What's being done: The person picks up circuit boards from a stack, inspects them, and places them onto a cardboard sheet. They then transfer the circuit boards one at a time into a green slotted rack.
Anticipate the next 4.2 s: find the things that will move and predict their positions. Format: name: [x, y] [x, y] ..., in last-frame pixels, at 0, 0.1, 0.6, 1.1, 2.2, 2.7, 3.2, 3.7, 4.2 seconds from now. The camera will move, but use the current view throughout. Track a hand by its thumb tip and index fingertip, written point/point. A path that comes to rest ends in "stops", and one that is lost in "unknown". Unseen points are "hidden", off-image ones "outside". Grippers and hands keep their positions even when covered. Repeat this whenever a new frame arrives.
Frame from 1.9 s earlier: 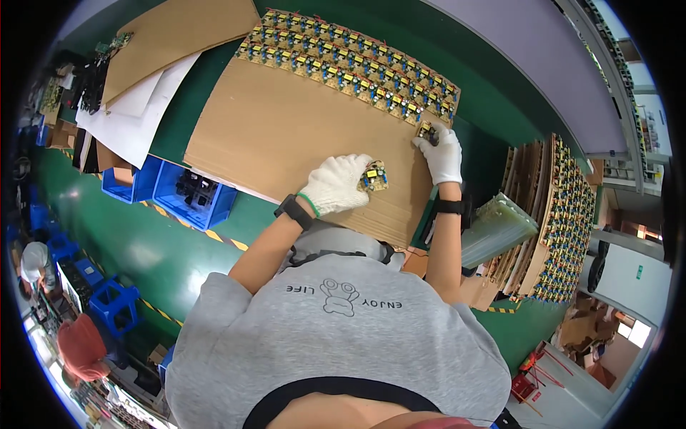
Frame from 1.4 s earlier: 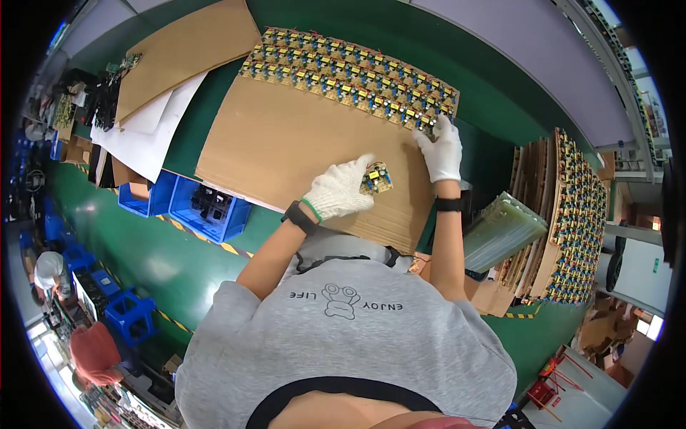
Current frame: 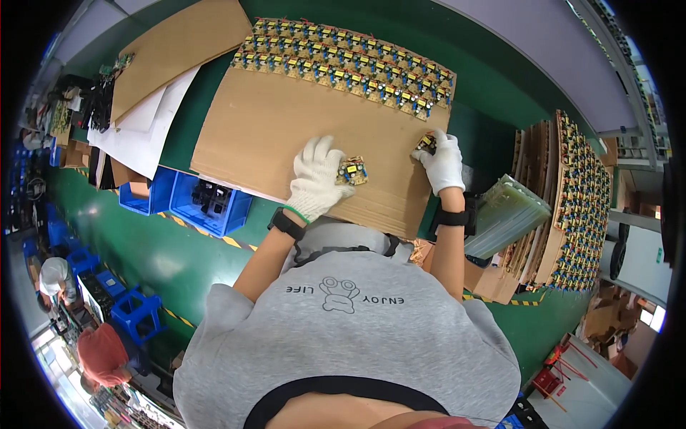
small yellow circuit board: [427, 144] [424, 144] [421, 145] [435, 116] stops
small yellow circuit board: [354, 172] [352, 172] [351, 172] [351, 173] [352, 168] [339, 170] [348, 174] [352, 167] [341, 174]
left hand: [350, 193]/[340, 158] [349, 192]/[339, 158] [348, 193]/[337, 160] [346, 191]/[336, 158] [346, 189]/[337, 156] [338, 189]/[326, 157] [341, 193]/[332, 162] [344, 181]/[335, 151] [339, 194]/[328, 163]
right hand: [419, 152]/[432, 134] [418, 152]/[430, 134] [421, 155]/[431, 137] [433, 127]/[443, 110] [453, 196]/[453, 177] unknown

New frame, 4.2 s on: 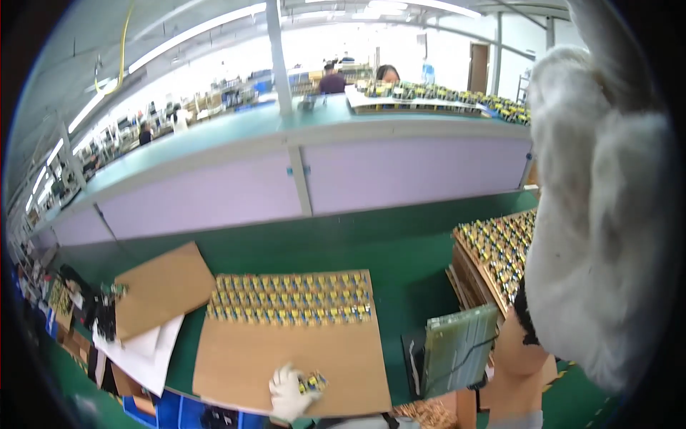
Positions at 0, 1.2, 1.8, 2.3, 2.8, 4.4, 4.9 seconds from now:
small yellow circuit board: [315, 382] [337, 381] [262, 372] [240, 353] [235, 347] [218, 328] [210, 327]
small yellow circuit board: hidden [319, 385] [253, 371] [202, 361] [213, 369] [214, 368] [210, 360]
left hand: [320, 397]/[301, 377] [322, 394]/[309, 372] [244, 349]/[263, 362] [195, 346]/[209, 357] [206, 355]/[225, 366] [207, 355]/[225, 365] [202, 350]/[220, 357]
right hand: [600, 253]/[633, 205] [337, 355]/[333, 367] [267, 353]/[270, 365] [237, 334]/[245, 341] [238, 359]/[239, 339] [219, 336]/[224, 319] [218, 344]/[223, 348]

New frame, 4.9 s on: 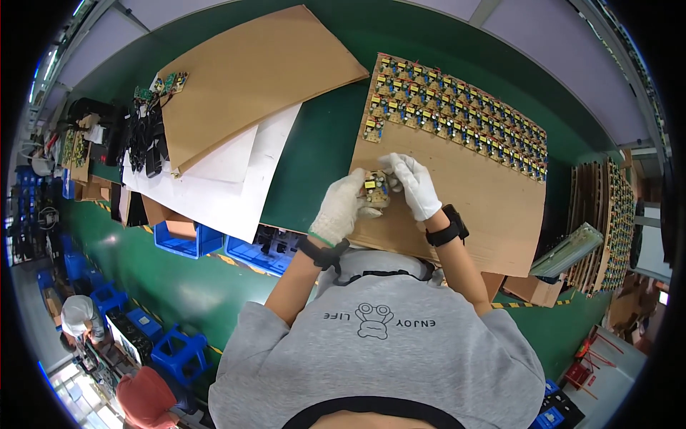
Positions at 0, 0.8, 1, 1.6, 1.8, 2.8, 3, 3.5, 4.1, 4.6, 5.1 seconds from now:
small yellow circuit board: [376, 187] [384, 193] [392, 162] [391, 134] [395, 133] stops
small yellow circuit board: hidden hidden hidden hidden hidden hidden hidden [615, 225] [616, 217] [571, 257] [546, 272]
small yellow circuit board: hidden hidden hidden hidden hidden hidden hidden hidden hidden [567, 262] [542, 278]
small yellow circuit board: hidden hidden hidden hidden hidden hidden hidden hidden hidden [563, 267] [539, 283]
small yellow circuit board: hidden hidden hidden hidden hidden hidden hidden hidden hidden [559, 272] [537, 289]
left hand: [357, 166]/[377, 176] [380, 170]/[385, 175] [366, 163]/[377, 170] [372, 185]/[344, 161] [376, 188]/[344, 165] [358, 190]/[349, 174] [348, 180]/[341, 169] [308, 205]/[281, 201] [480, 215]/[469, 190] [490, 230]/[491, 205] [489, 235]/[493, 212]
right hand: [389, 160]/[381, 162] [371, 202]/[378, 172] [382, 175]/[394, 149] [382, 149]/[399, 126] [387, 145]/[409, 119] [526, 228]/[521, 242] [527, 232]/[534, 243] [609, 224]/[610, 231] [606, 224]/[612, 229] [560, 259]/[561, 263] [538, 275]/[539, 280]

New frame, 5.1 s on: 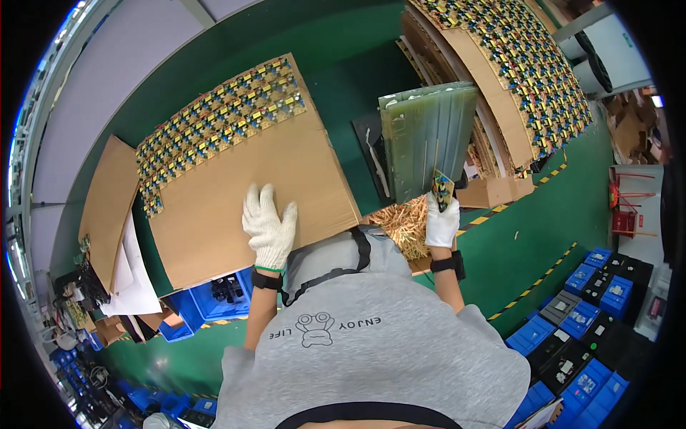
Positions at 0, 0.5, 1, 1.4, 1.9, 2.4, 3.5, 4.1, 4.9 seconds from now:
small yellow circuit board: [443, 180] [447, 143] [452, 152] [459, 151] [435, 146] [446, 146] [453, 136] [359, 211] [272, 180]
small yellow circuit board: [443, 190] [446, 154] [449, 163] [452, 162] [419, 162] [448, 157] [447, 149] [340, 210] [205, 237]
small yellow circuit board: [443, 198] [446, 164] [444, 173] [445, 173] [402, 177] [449, 168] [438, 161] [320, 209] [198, 246]
small yellow circuit board: [443, 207] [445, 174] [438, 184] [438, 184] [385, 193] [450, 179] [430, 174] [299, 205] [191, 255]
left hand: [289, 207]/[268, 188] [290, 207]/[270, 188] [291, 207]/[271, 187] [314, 203]/[297, 180] [390, 207]/[379, 185] [361, 198]/[339, 145] [326, 197]/[309, 167] [320, 206]/[329, 191] [184, 245]/[195, 235]
right hand: [429, 192]/[441, 193] [430, 160]/[444, 163] [444, 163]/[448, 166] [459, 160]/[455, 162] [446, 179]/[439, 158] [428, 170]/[439, 168] [444, 146]/[450, 155] [356, 196]/[362, 174] [259, 174]/[271, 162]

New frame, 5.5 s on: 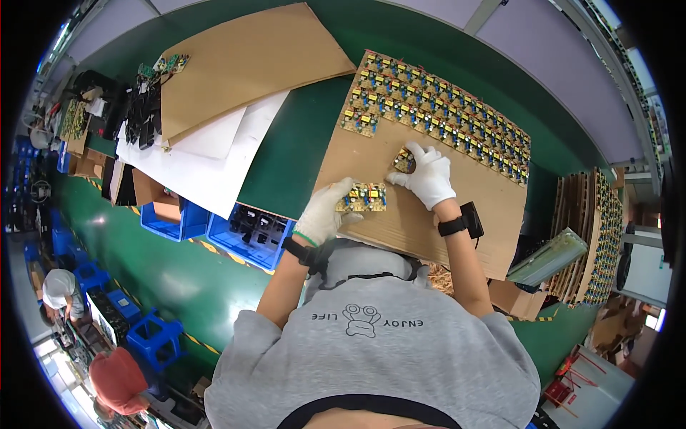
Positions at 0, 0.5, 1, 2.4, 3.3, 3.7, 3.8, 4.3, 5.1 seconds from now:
small yellow circuit board: [405, 161] [388, 148] [387, 130] stops
small yellow circuit board: [375, 197] [376, 203] [375, 197] [403, 139] stops
small yellow circuit board: [356, 197] [357, 202] [355, 198] [376, 180] [415, 176] [423, 168] [418, 158] [416, 143] [416, 143]
small yellow circuit board: [341, 201] [341, 204] [339, 200] [362, 180] [374, 176] [372, 173] [372, 176] [376, 177] [431, 150]
left hand: [346, 178]/[358, 183] [347, 184]/[360, 190] [343, 181]/[358, 187] [362, 152]/[373, 164] [356, 141]/[375, 164] [358, 145]/[378, 166] [360, 147]/[380, 167] [354, 143]/[385, 169] [359, 143]/[382, 173]
right hand: [393, 171]/[409, 146] [378, 161]/[393, 137] [378, 142]/[396, 123] [393, 153]/[409, 133] [421, 150]/[418, 157] [414, 179]/[432, 157] [413, 171]/[428, 149] [389, 171]/[410, 142] [416, 163]/[439, 140]

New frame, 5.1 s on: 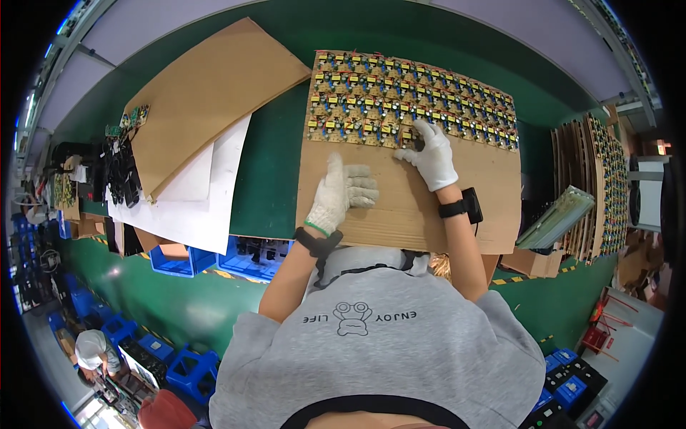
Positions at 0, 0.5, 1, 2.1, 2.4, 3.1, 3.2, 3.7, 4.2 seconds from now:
strip of yellow circuit boards: hidden hidden [604, 235] [556, 228] [554, 226] [539, 233] [539, 231] [545, 226] [552, 229]
left hand: [331, 150]/[364, 172] [323, 148]/[347, 165] [323, 147]/[340, 166] [489, 213]/[483, 214] [491, 213]/[485, 214] [547, 238]/[545, 220] [539, 241]/[540, 224] [539, 230]/[535, 213] [542, 250]/[541, 219]
right hand: [397, 154]/[415, 123] [418, 146]/[446, 124] [597, 229]/[606, 242] [547, 229]/[552, 230] [551, 222]/[552, 228] [526, 243]/[540, 233] [533, 240]/[548, 229] [546, 240]/[550, 241] [558, 227]/[549, 217]

